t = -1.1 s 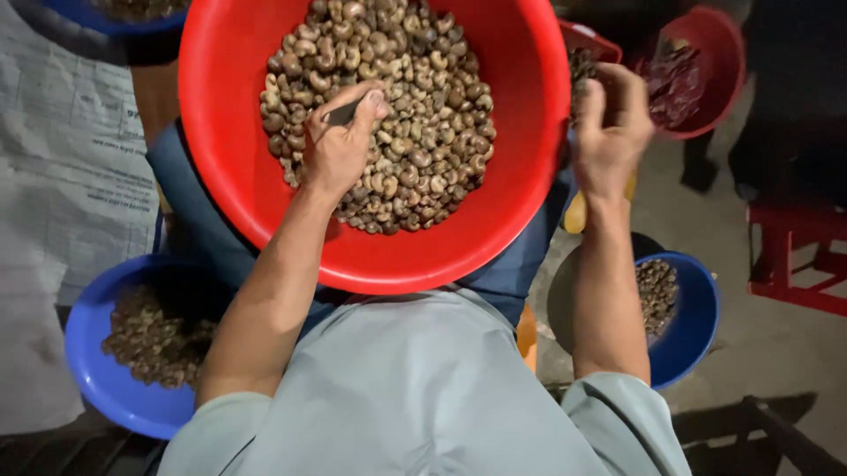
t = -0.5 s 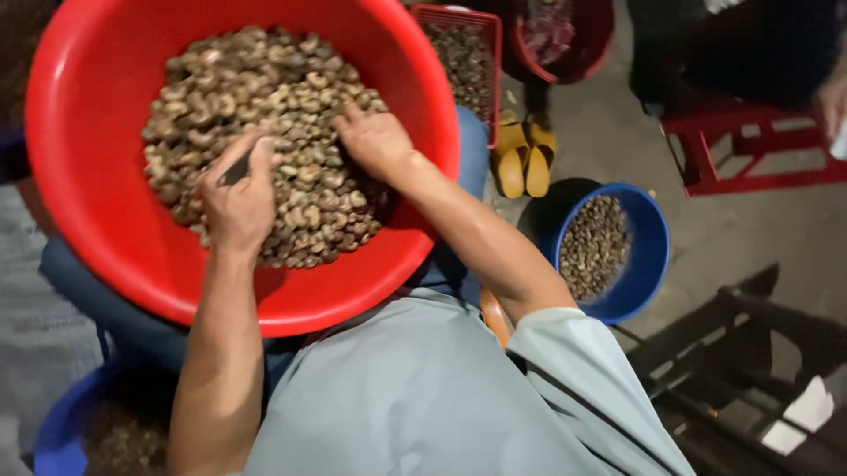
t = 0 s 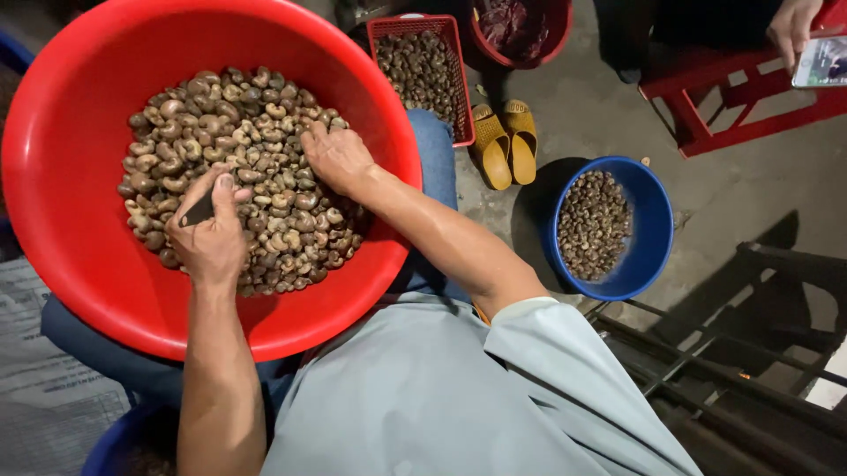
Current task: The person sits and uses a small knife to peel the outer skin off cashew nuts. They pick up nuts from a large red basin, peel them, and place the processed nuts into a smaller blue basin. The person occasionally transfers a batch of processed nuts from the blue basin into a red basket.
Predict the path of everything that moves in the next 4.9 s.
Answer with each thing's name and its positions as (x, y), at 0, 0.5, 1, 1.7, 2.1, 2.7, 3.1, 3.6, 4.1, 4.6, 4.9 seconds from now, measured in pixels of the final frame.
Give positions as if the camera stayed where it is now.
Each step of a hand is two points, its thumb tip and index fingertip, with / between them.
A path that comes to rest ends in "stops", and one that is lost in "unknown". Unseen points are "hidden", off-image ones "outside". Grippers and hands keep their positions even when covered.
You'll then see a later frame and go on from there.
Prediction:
small dark knife: (201, 209) (194, 208) (190, 207) (188, 208) (182, 208) (181, 207) (174, 207) stops
cashew nut: hidden (246, 171) (238, 163) (239, 164) (237, 164) stops
left hand: (222, 178)/(225, 169) (216, 173)/(222, 163) (215, 175)/(221, 162) (210, 176)/(217, 162) (204, 177)/(213, 162) (204, 177)/(214, 162) (195, 174)/(204, 160) (193, 174)/(203, 160) (201, 174)/(211, 161) stops
right hand: (315, 148)/(316, 142) (258, 172)/(248, 153) (245, 164)/(227, 149) (245, 165)/(227, 152) (243, 164)/(224, 152) (240, 168)/(223, 153) stops

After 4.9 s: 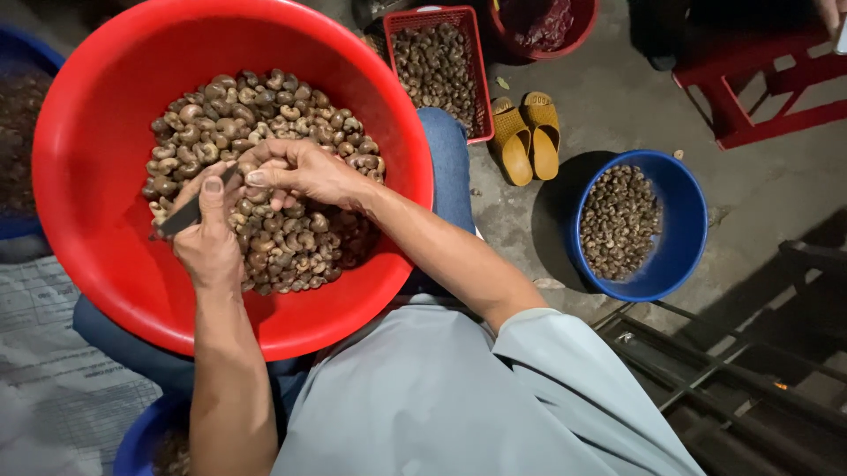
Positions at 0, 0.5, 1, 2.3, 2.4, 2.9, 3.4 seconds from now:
cashew nut: (245, 171) (276, 131) hidden hidden hidden hidden hidden
right hand: (253, 176)/(240, 160) (279, 138)/(281, 115) (472, 51)/(499, 26) (256, 174)/(250, 170) (257, 174)/(245, 165) (250, 176)/(240, 162) (249, 181)/(240, 160)

